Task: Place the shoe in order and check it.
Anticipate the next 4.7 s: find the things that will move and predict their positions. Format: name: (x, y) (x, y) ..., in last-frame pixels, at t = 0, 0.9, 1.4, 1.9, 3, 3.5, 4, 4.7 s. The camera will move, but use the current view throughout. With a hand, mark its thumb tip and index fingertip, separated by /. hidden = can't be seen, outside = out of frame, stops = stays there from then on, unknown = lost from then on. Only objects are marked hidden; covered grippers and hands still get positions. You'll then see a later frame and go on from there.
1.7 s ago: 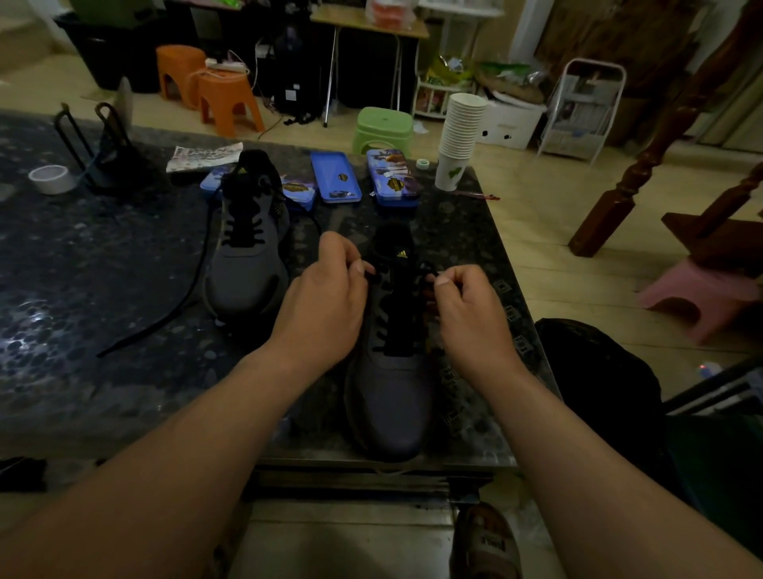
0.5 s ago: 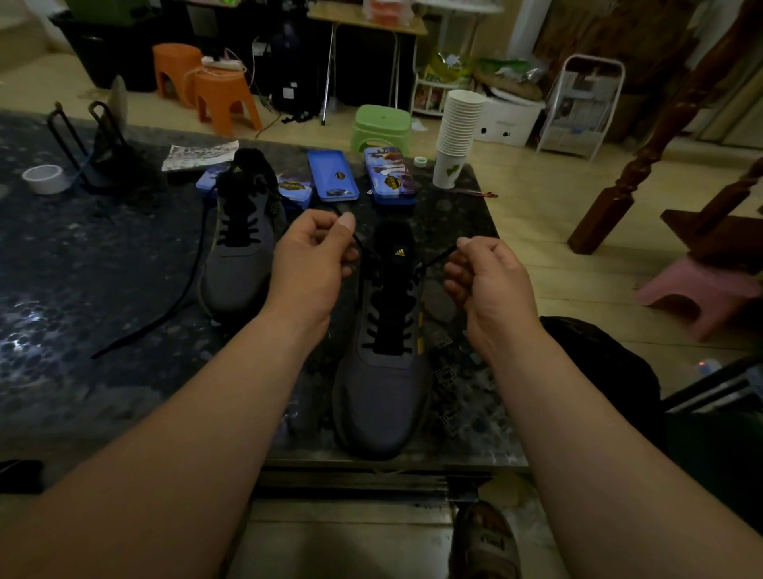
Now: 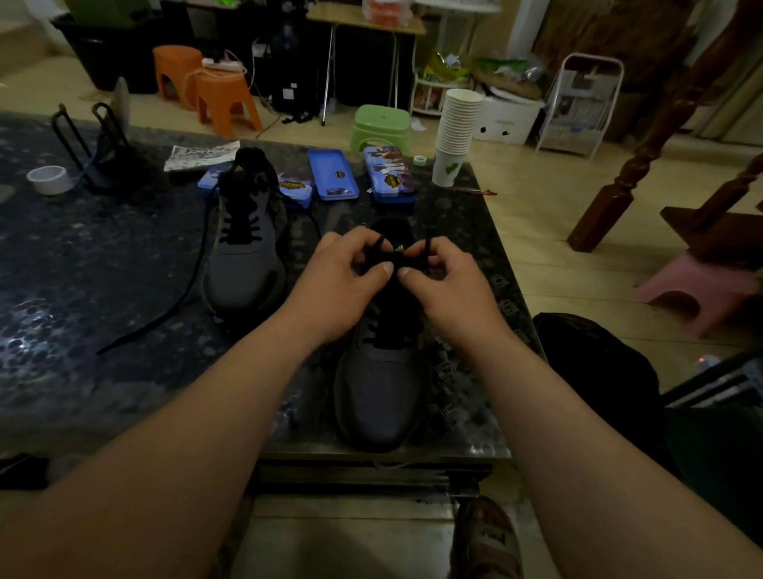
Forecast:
gray sneaker with black laces: (385, 332) (387, 330) (387, 333) (388, 332) (396, 327) (404, 265) (400, 260) (400, 260)
gray sneaker with black laces: (243, 235) (243, 235) (243, 235) (243, 235) (243, 235) (243, 235) (243, 235) (255, 336)
left hand: (388, 265)/(388, 247) (375, 301)/(361, 293) (390, 324)/(363, 303) (382, 306)/(353, 312) (372, 281)/(361, 282) (397, 261)/(384, 246) (207, 282)/(196, 262) (245, 384)/(211, 386)
right hand: (399, 269)/(405, 254) (407, 302)/(424, 267) (398, 320)/(413, 305) (395, 313)/(413, 317) (426, 298)/(419, 315) (420, 279)/(420, 272) (293, 280)/(294, 272) (267, 388)/(299, 373)

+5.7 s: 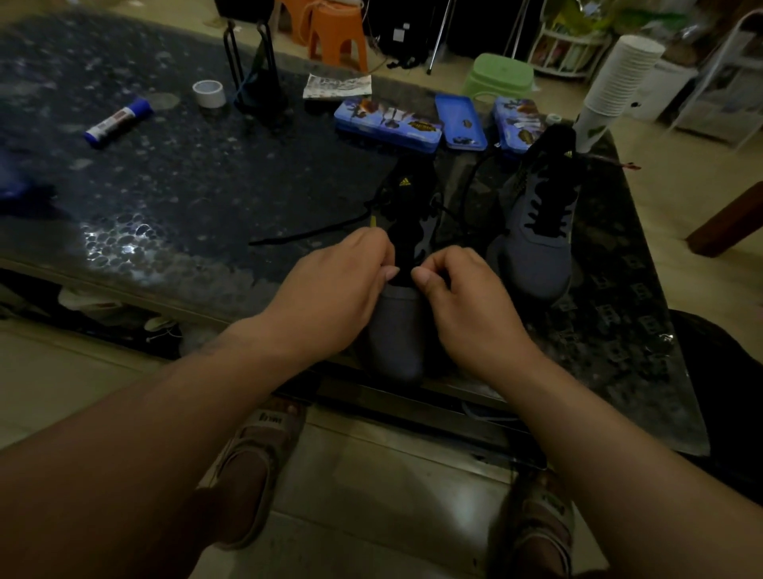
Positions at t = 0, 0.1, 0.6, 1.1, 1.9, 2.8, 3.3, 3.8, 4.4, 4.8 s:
left hand: (394, 269)/(386, 270) (391, 267)/(383, 272) (392, 272)/(393, 266) (388, 266)/(387, 264) (389, 256)/(399, 247) (386, 249)/(384, 251) (389, 246)/(383, 244) (395, 260)/(367, 246) (390, 257)/(369, 262) (394, 262)/(372, 260)
right hand: (420, 269)/(422, 280) (418, 269)/(424, 285) (418, 273)/(419, 268) (418, 264)/(422, 266) (426, 254)/(422, 251) (418, 250)/(419, 257) (415, 247)/(419, 256) (400, 268)/(431, 249) (407, 268)/(433, 256) (413, 254)/(433, 259)

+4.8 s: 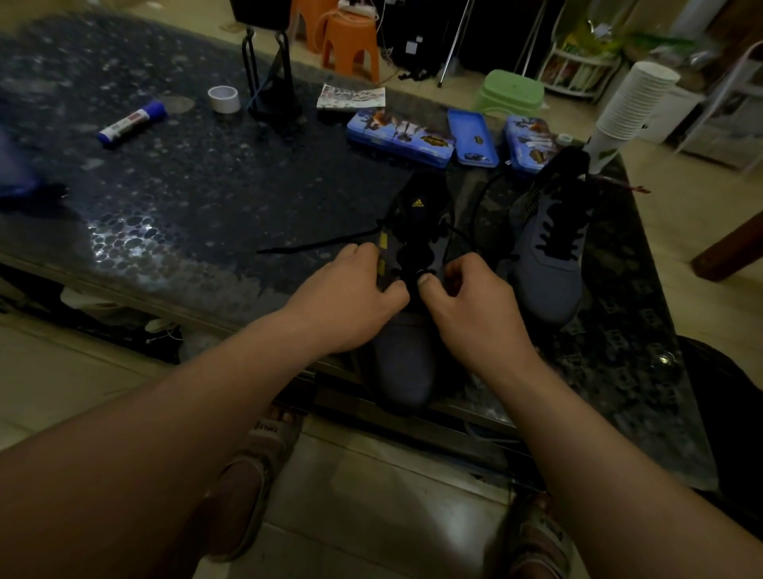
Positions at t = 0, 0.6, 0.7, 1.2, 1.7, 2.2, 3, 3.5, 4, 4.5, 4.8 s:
left hand: (404, 279)/(382, 275) (405, 277)/(395, 250) (395, 252)/(391, 245) (404, 243)/(394, 250) (407, 239)/(400, 246) (412, 237)/(401, 245) (401, 252)/(398, 254) (385, 241)/(387, 252) (394, 244)/(391, 249) (390, 242)/(385, 247) (409, 258)/(384, 250)
right hand: (424, 273)/(444, 278) (431, 281)/(441, 292) (451, 264)/(444, 280) (436, 249)/(443, 255) (430, 241)/(431, 257) (429, 239)/(427, 258) (429, 240)/(428, 262) (430, 240)/(429, 265) (429, 241)/(427, 262) (432, 237)/(437, 255) (417, 260)/(438, 270)

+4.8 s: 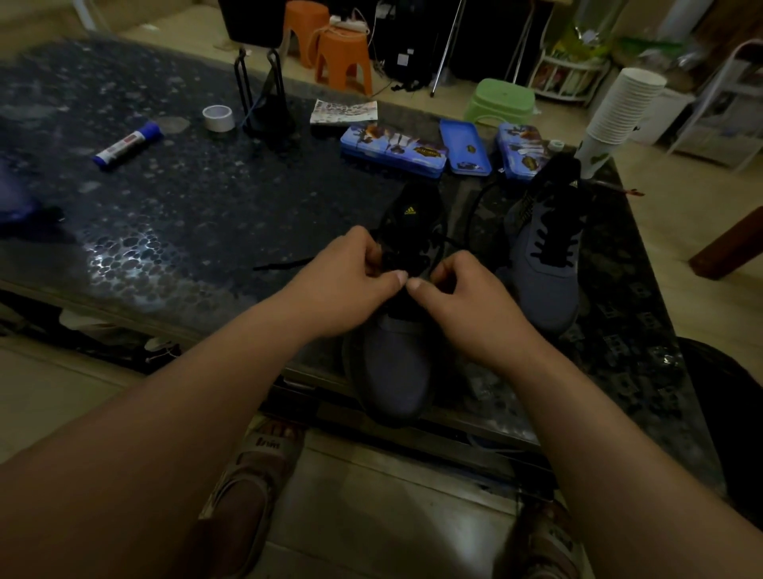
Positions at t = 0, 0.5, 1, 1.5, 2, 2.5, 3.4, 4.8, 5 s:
gray sneaker with black laces: (399, 304) (400, 303) (402, 303) (401, 303) (402, 300) (405, 300) (416, 297) (420, 296) (414, 300)
left hand: (404, 272)/(379, 264) (392, 276)/(373, 298) (403, 279)/(374, 277) (394, 276)/(377, 286) (401, 257)/(372, 279) (402, 248)/(374, 268) (405, 235)/(392, 257) (404, 283)/(389, 290) (401, 273)/(397, 276)
right hand: (412, 273)/(434, 283) (421, 275)/(437, 300) (407, 278)/(437, 284) (415, 280)/(434, 285) (417, 254)/(441, 276) (427, 256)/(440, 279) (446, 245)/(456, 265) (438, 286)/(459, 295) (467, 281)/(469, 301)

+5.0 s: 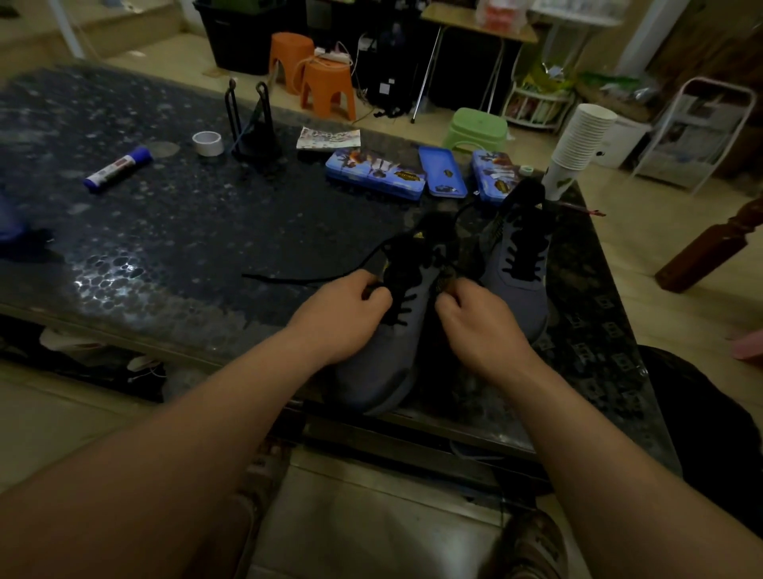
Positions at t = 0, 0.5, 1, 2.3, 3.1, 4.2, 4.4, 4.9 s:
left hand: (383, 288)/(380, 291) (396, 293)/(383, 276) (405, 276)/(391, 279) (397, 248)/(388, 248) (391, 241)/(389, 247) (394, 241)/(388, 246) (397, 241)/(390, 248) (384, 240)/(386, 231)
right hand: (445, 294)/(446, 313) (449, 284)/(441, 293) (425, 277)/(440, 281) (428, 257)/(439, 260) (443, 243)/(446, 255) (439, 248)/(441, 255) (439, 248)/(442, 256) (456, 241)/(461, 246)

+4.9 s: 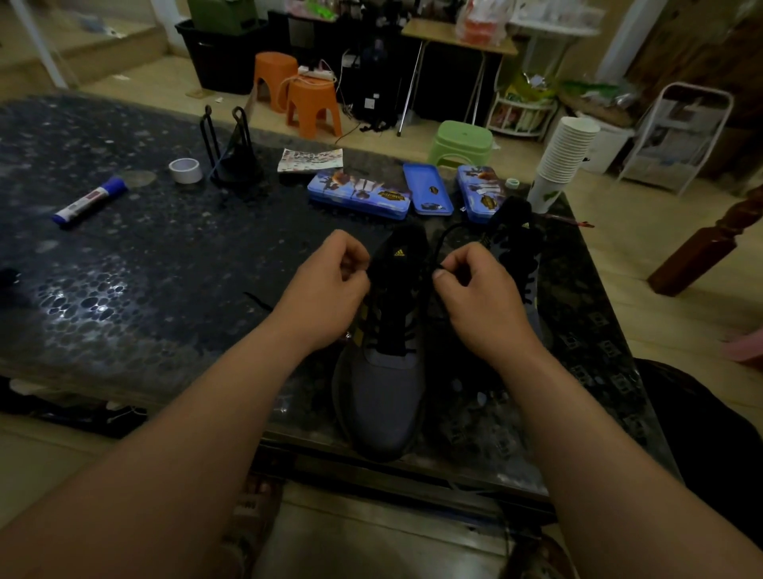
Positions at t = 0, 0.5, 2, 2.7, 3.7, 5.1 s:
gray sneaker with black laces: (387, 339) (387, 339) (387, 339) (386, 337) (401, 333) (406, 329)
left hand: (366, 271)/(367, 261) (375, 271)/(374, 262) (333, 252)/(336, 262) (394, 257)/(367, 263) (389, 264)/(371, 278) (401, 288)/(374, 280)
right hand: (441, 270)/(446, 274) (431, 270)/(440, 279) (470, 262)/(471, 271) (407, 261)/(429, 285) (427, 269)/(451, 283) (426, 290)/(443, 298)

